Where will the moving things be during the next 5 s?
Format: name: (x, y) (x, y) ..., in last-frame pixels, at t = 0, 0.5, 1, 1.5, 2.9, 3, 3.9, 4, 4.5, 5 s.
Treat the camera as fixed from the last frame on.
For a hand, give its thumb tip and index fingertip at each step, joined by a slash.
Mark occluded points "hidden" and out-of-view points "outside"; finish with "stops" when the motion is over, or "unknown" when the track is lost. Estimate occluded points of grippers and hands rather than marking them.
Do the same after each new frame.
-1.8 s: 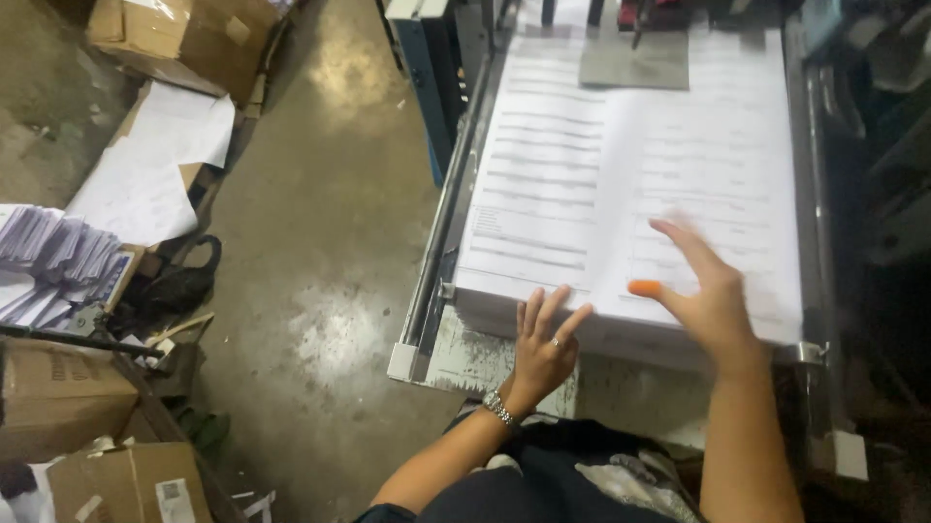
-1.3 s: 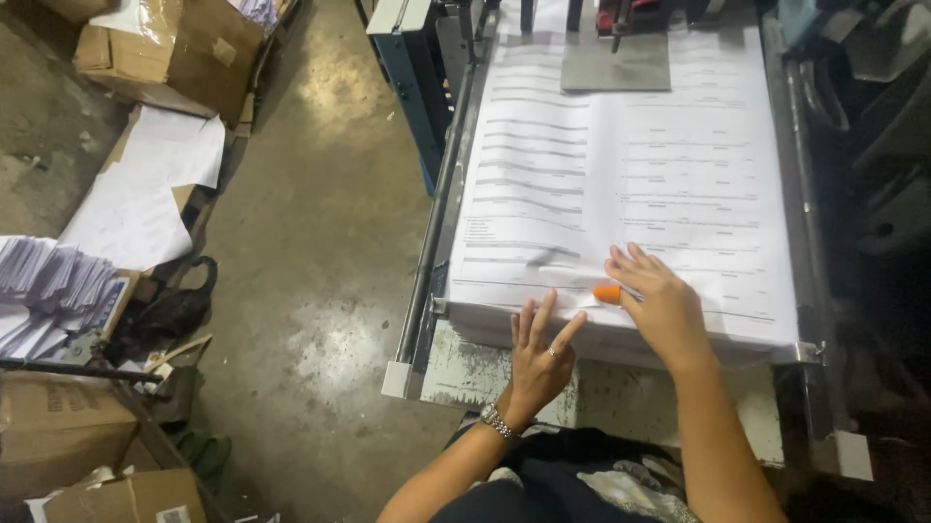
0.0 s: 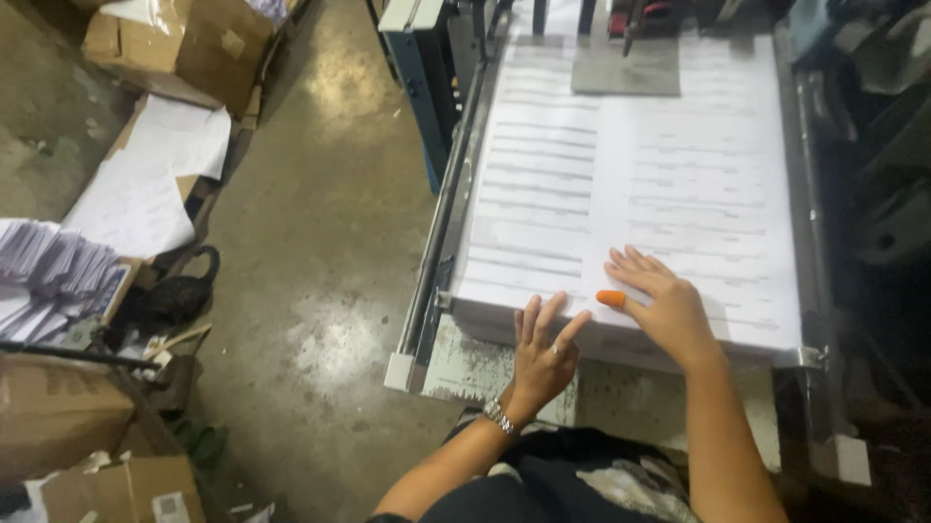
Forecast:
right hand: (607, 296)/(602, 267) (606, 289)/(601, 269) (604, 299)/(601, 266) (604, 302)/(601, 272) (617, 277)/(604, 266) (620, 273)/(604, 260) (605, 306)/(597, 263) (599, 306)/(596, 266) (601, 306)/(602, 260) (620, 284)/(607, 258)

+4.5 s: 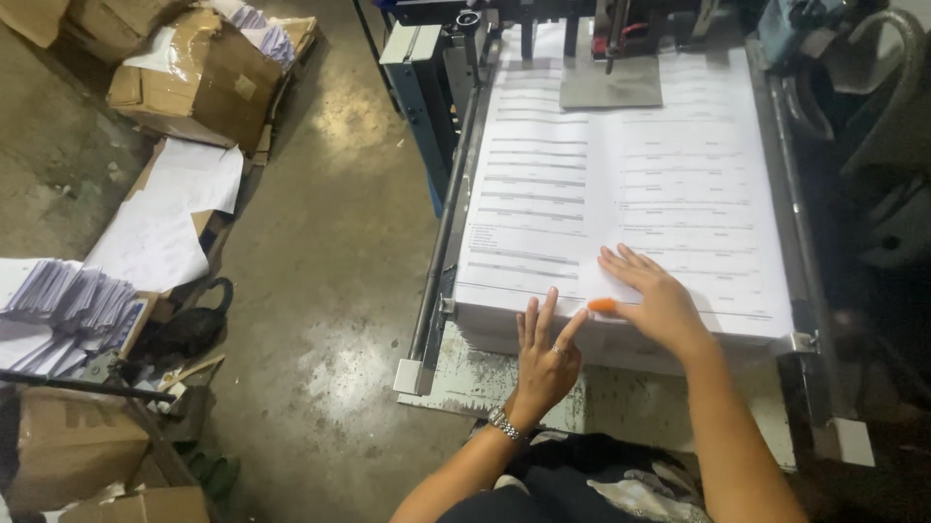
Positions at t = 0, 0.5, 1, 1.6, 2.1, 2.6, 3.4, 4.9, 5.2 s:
right hand: (599, 307)/(598, 262) (616, 284)/(602, 260) (604, 309)/(601, 270) (605, 306)/(600, 269) (605, 308)/(600, 271) (611, 289)/(599, 273) (604, 298)/(598, 266) (602, 305)/(601, 269) (601, 295)/(598, 273)

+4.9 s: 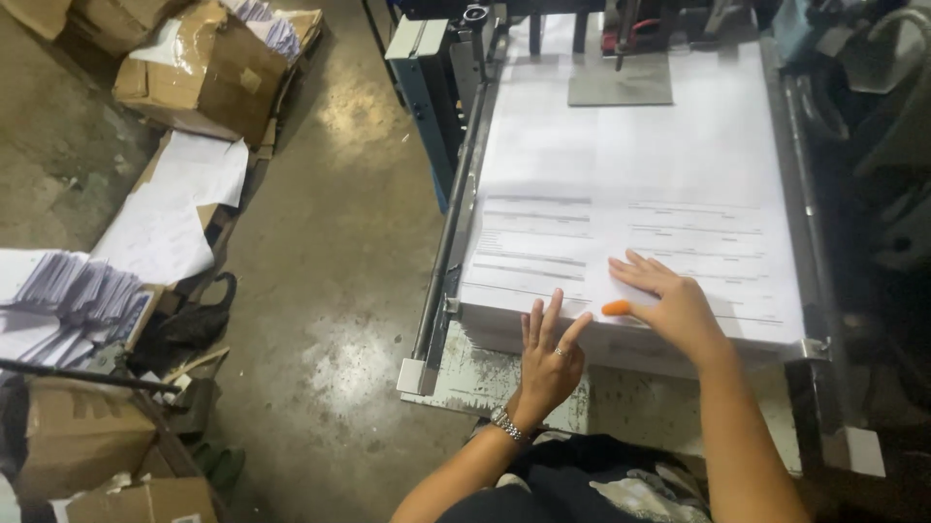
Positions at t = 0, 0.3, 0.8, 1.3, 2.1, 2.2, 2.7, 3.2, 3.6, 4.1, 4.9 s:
right hand: (608, 307)/(608, 270) (607, 297)/(605, 274) (613, 310)/(608, 274) (617, 291)/(610, 264) (610, 309)/(611, 271) (609, 307)/(609, 274) (617, 291)/(610, 269) (619, 289)/(610, 279) (608, 307)/(607, 277) (621, 289)/(608, 271) (609, 307)/(607, 278)

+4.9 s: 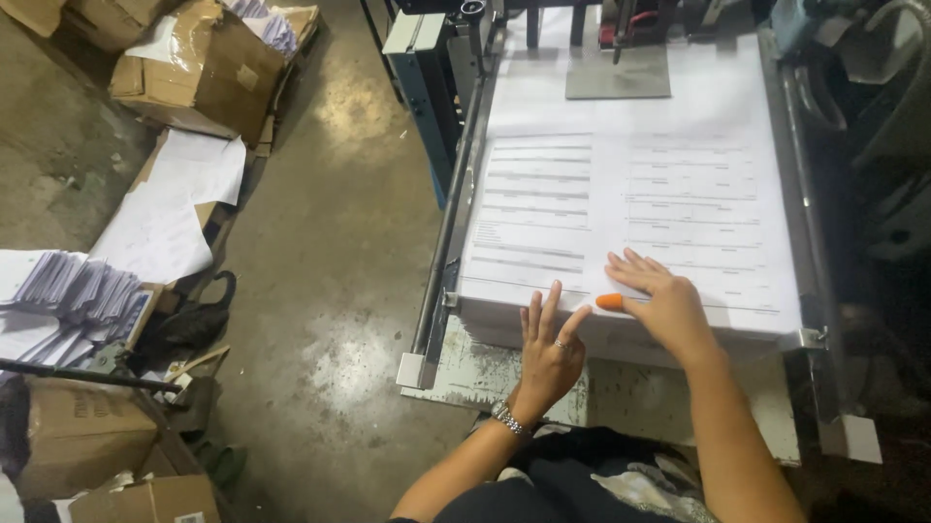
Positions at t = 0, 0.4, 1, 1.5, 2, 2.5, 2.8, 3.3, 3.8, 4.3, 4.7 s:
right hand: (606, 300)/(605, 271) (621, 276)/(605, 264) (613, 278)/(605, 267) (604, 304)/(606, 272) (608, 291)/(603, 270) (617, 282)/(605, 272) (605, 301)/(602, 275) (616, 275)/(598, 264) (615, 284)/(604, 272) (604, 299)/(603, 274) (625, 276)/(604, 263)

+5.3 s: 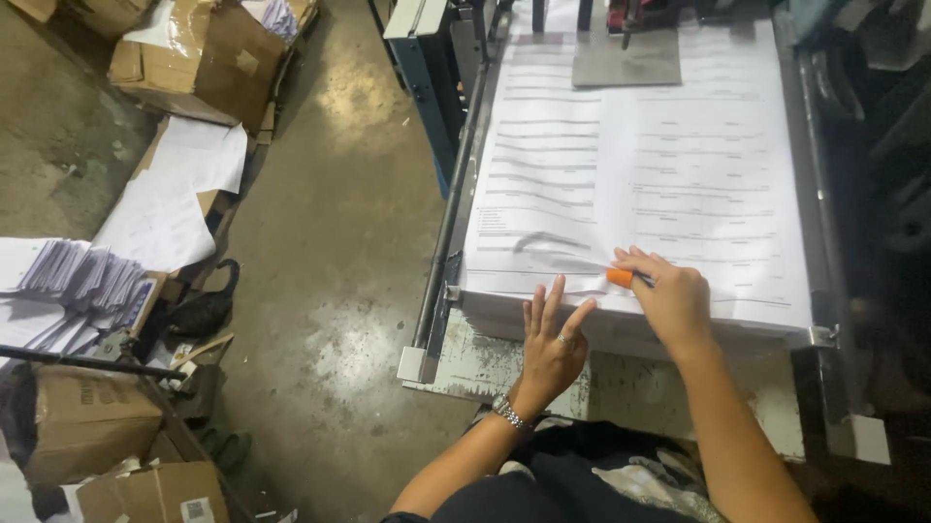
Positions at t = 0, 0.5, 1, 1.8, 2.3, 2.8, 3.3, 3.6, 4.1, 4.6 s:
right hand: (628, 274)/(615, 264) (613, 285)/(608, 265) (613, 297)/(612, 261) (613, 295)/(615, 266) (618, 296)/(613, 269) (609, 283)/(609, 265) (617, 277)/(608, 263) (609, 288)/(610, 266) (614, 296)/(610, 259) (619, 296)/(615, 258)

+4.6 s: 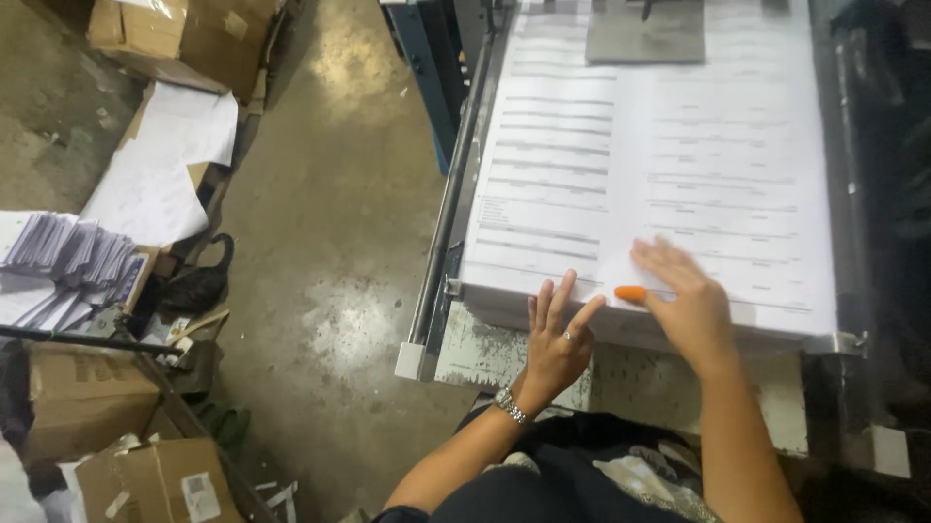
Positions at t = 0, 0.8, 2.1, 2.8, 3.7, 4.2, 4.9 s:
white printed paper sheet: (647, 163) (635, 218) (635, 240) (642, 236) (648, 235) (654, 232) (655, 228)
left hand: (584, 324)/(605, 297) (580, 333)/(608, 319) (583, 337)/(609, 319) (579, 331)/(607, 312) stops

